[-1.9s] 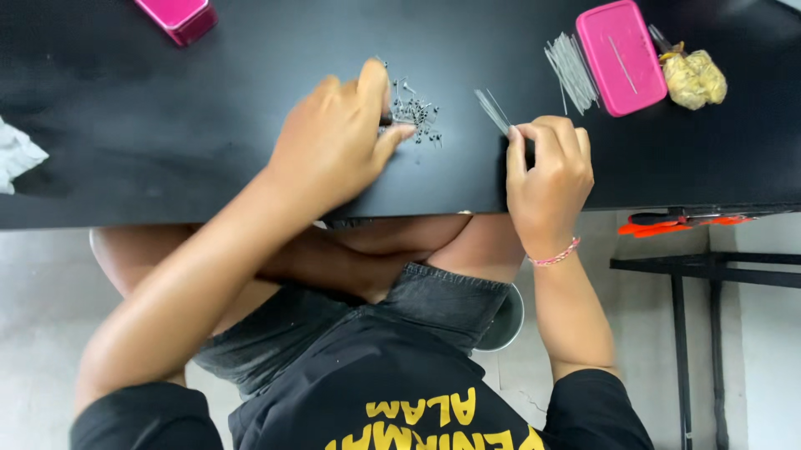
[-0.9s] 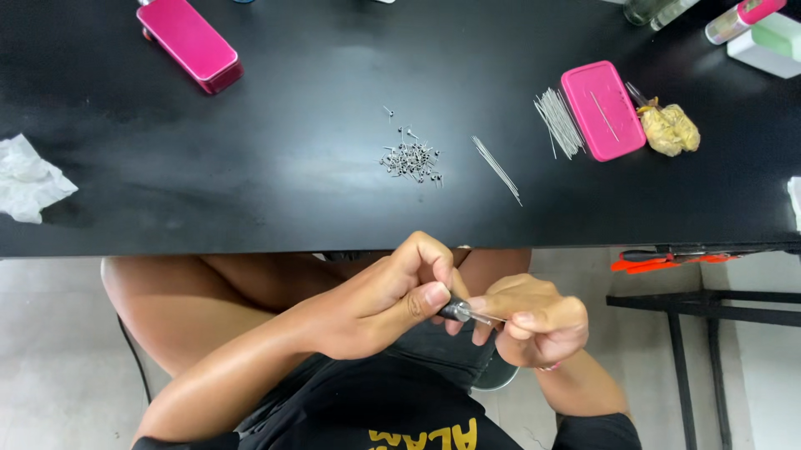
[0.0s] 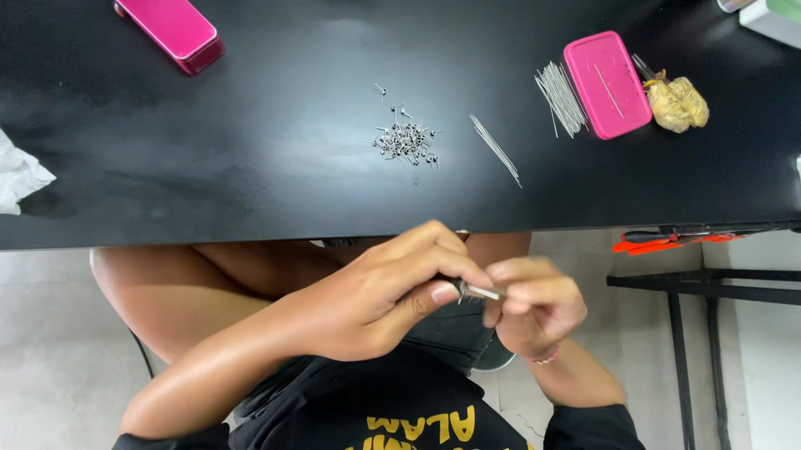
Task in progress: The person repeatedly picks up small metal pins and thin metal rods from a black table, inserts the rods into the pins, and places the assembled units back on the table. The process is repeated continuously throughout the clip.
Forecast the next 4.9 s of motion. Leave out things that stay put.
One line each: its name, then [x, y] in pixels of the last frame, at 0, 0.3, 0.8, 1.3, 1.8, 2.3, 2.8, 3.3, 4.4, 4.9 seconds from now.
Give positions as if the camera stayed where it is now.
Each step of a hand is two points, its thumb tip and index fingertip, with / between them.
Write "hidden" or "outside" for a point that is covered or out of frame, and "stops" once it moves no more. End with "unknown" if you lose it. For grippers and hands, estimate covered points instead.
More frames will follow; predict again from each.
black coiling tool with metal pin: [458, 288] [456, 258] [453, 270] [448, 266] [415, 247] [447, 268] [420, 261] [438, 271] [440, 273] [414, 260]
black cylindrical winding cap: hidden [505, 252] [504, 273] [498, 271] [486, 273] [473, 278] [480, 299] [484, 290] [487, 292] [482, 295]
thin metal rod: [462, 294] [485, 221] [489, 232] [474, 227] [461, 312] [485, 253] hidden hidden hidden hidden
left hand: [449, 299]/[490, 296] [443, 262]/[477, 239] [460, 282]/[477, 257] [459, 278]/[480, 255] [452, 248]/[453, 256] [439, 254]/[466, 249] [445, 259]/[452, 278] [451, 268]/[458, 267] [447, 262]/[454, 272] [443, 264]/[432, 292]
right hand: [511, 307]/[508, 298] [515, 252]/[501, 232] [524, 270]/[512, 265] [489, 282]/[499, 255] [519, 290]/[456, 256] [470, 285]/[477, 290] [503, 274]/[472, 257] [477, 306]/[483, 255] [490, 317]/[475, 248] [500, 267]/[488, 229]

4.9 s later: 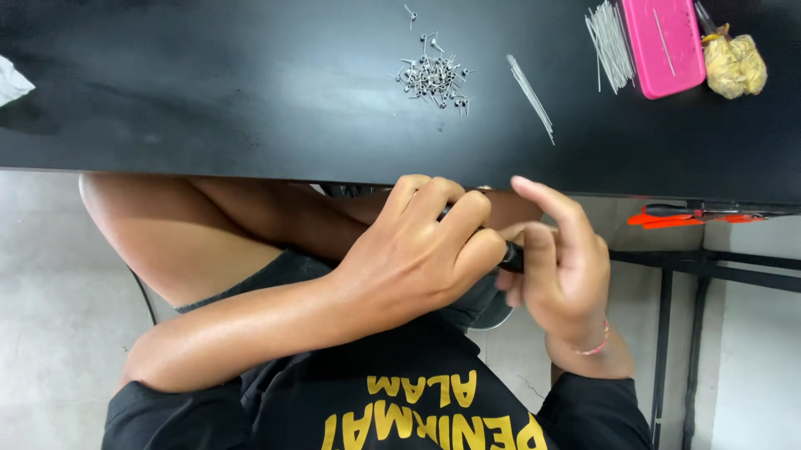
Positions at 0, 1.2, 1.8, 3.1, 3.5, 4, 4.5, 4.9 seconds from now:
black coiling tool with metal pin: [446, 212] [439, 205] hidden [406, 80] [478, 94] [451, 76] [457, 163] [497, 269]
black cylindrical winding cap: [512, 257] [500, 251] [514, 257] [567, 125] [560, 201] [575, 133] [580, 246] [547, 291]
thin metal rod: hidden hidden hidden [538, 71] [510, 162] [531, 96] stops
thin metal rod: hidden hidden hidden hidden hidden [537, 79] [525, 194] [527, 274]
left hand: [478, 220]/[463, 249] [486, 232]/[460, 236] [490, 221]/[517, 209] [437, 108]/[392, 63] [486, 135]/[485, 137] [464, 134]/[477, 101] [472, 177]/[481, 148] [481, 247]/[471, 244]
right hand: [539, 228]/[525, 185] [512, 238]/[532, 201] [533, 223]/[505, 189] [559, 103]/[557, 113] [519, 163]/[523, 175] [550, 102]/[552, 114] [543, 211]/[543, 213] [573, 274]/[560, 273]

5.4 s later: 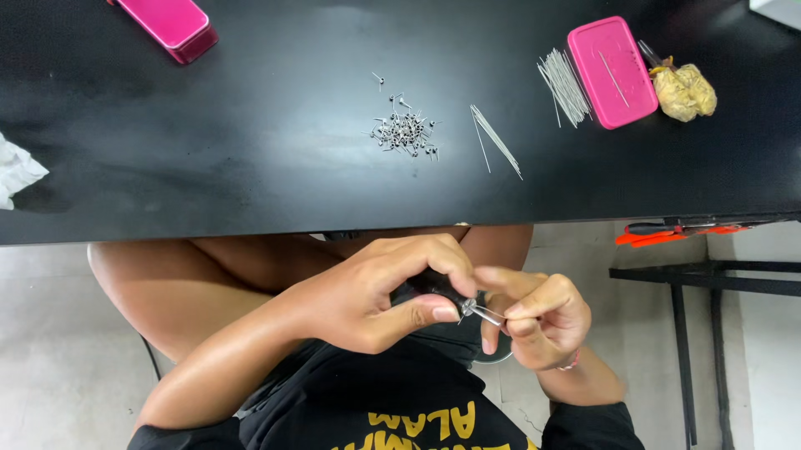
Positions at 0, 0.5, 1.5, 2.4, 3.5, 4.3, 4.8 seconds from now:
black coiling tool with metal pin: [444, 291] [448, 254] [451, 265] [439, 249] [438, 259] [422, 254] [411, 242]
black cylindrical winding cap: [512, 279] [512, 242] [490, 272] [480, 270] [487, 279] [485, 295] [481, 277]
thin metal rod: [491, 312] [483, 211] hidden hidden hidden hidden hidden
left hand: [450, 306]/[462, 289] [450, 265]/[469, 234] [448, 265]/[464, 265] [448, 249]/[459, 255] [443, 247]/[456, 256] [466, 264]/[471, 258] [446, 253]/[432, 275]
right hand: [519, 321]/[517, 316] [519, 249]/[515, 221] [507, 236]/[529, 279] [467, 284]/[488, 273] [475, 285]/[490, 253] [498, 289]/[473, 231] [482, 281]/[525, 229]

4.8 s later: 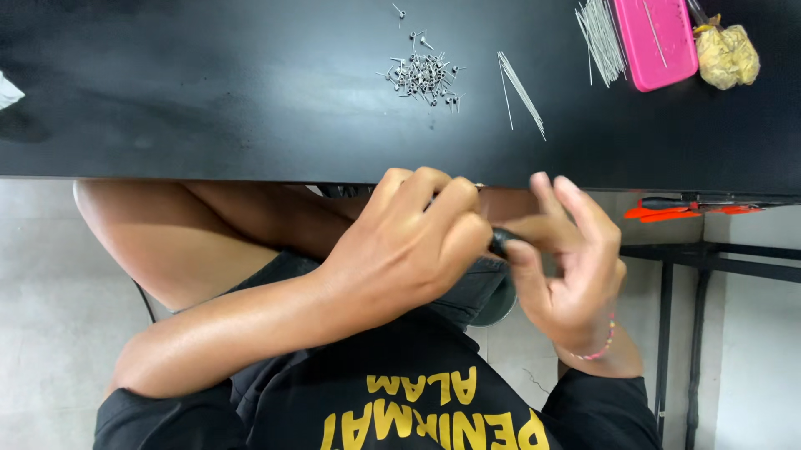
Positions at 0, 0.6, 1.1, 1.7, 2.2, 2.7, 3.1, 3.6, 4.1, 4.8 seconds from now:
black coiling tool with metal pin: [433, 199] [438, 215] [433, 201] [441, 210] [448, 217] [457, 148] [464, 92] [488, 232] [490, 257] [492, 206]
black cylindrical winding cap: [503, 243] [505, 261] [504, 244] [525, 248] [582, 202] [549, 122] [532, 189] [537, 264] [540, 236] [545, 201]
thin metal rod: hidden hidden hidden hidden hidden [519, 74] [488, 163] [523, 235] [513, 262] [530, 167]
left hand: [472, 213]/[455, 237] [475, 218]/[486, 229] [495, 225]/[458, 235] [499, 232]/[519, 215] [465, 227]/[470, 173] [436, 109]/[395, 43] [480, 142]/[481, 119] [473, 215]/[475, 208] [473, 235]/[467, 232] [483, 211]/[510, 191]
right hand: [504, 247]/[559, 193] [519, 251]/[492, 181] [505, 245]/[536, 197] [543, 214]/[487, 177] [552, 201]/[588, 170] [538, 100]/[539, 107] [499, 164]/[501, 180] [567, 227]/[559, 236] [548, 270]/[544, 270] [547, 211]/[547, 179]

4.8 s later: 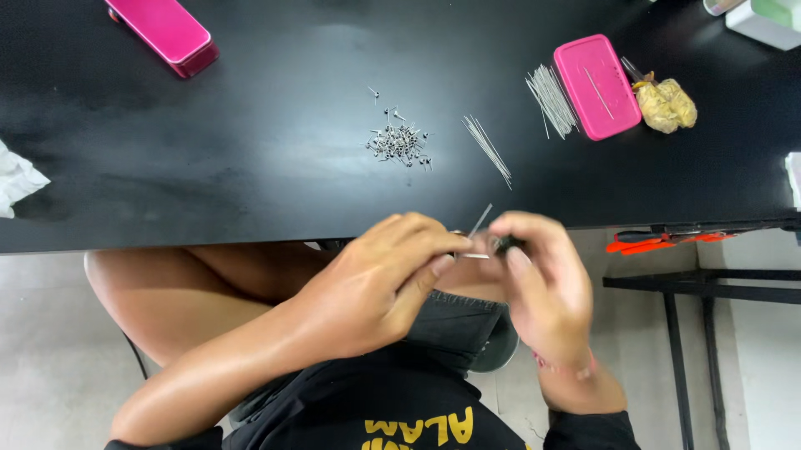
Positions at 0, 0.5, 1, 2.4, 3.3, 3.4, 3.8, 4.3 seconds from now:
black coiling tool with metal pin: [453, 255] [451, 264] [435, 258] [415, 255] stops
black cylindrical winding cap: [508, 245] [504, 267] [491, 272] [484, 283] [483, 297] stops
thin metal rod: [481, 221] [484, 229] [474, 318] [443, 319] hidden hidden hidden hidden
left hand: [445, 260]/[468, 241] [460, 275]/[477, 257] [462, 267]/[464, 258] [441, 252]/[442, 268] [446, 256]/[468, 259] [443, 255]/[448, 275] [445, 263]/[451, 276] [436, 257]/[435, 286]
right hand: [511, 254]/[508, 226] [508, 272]/[511, 263] [490, 232]/[519, 277] [472, 287]/[465, 254] [505, 264]/[486, 234] [499, 274]/[470, 250] [503, 321]/[465, 250] [500, 274]/[495, 230]

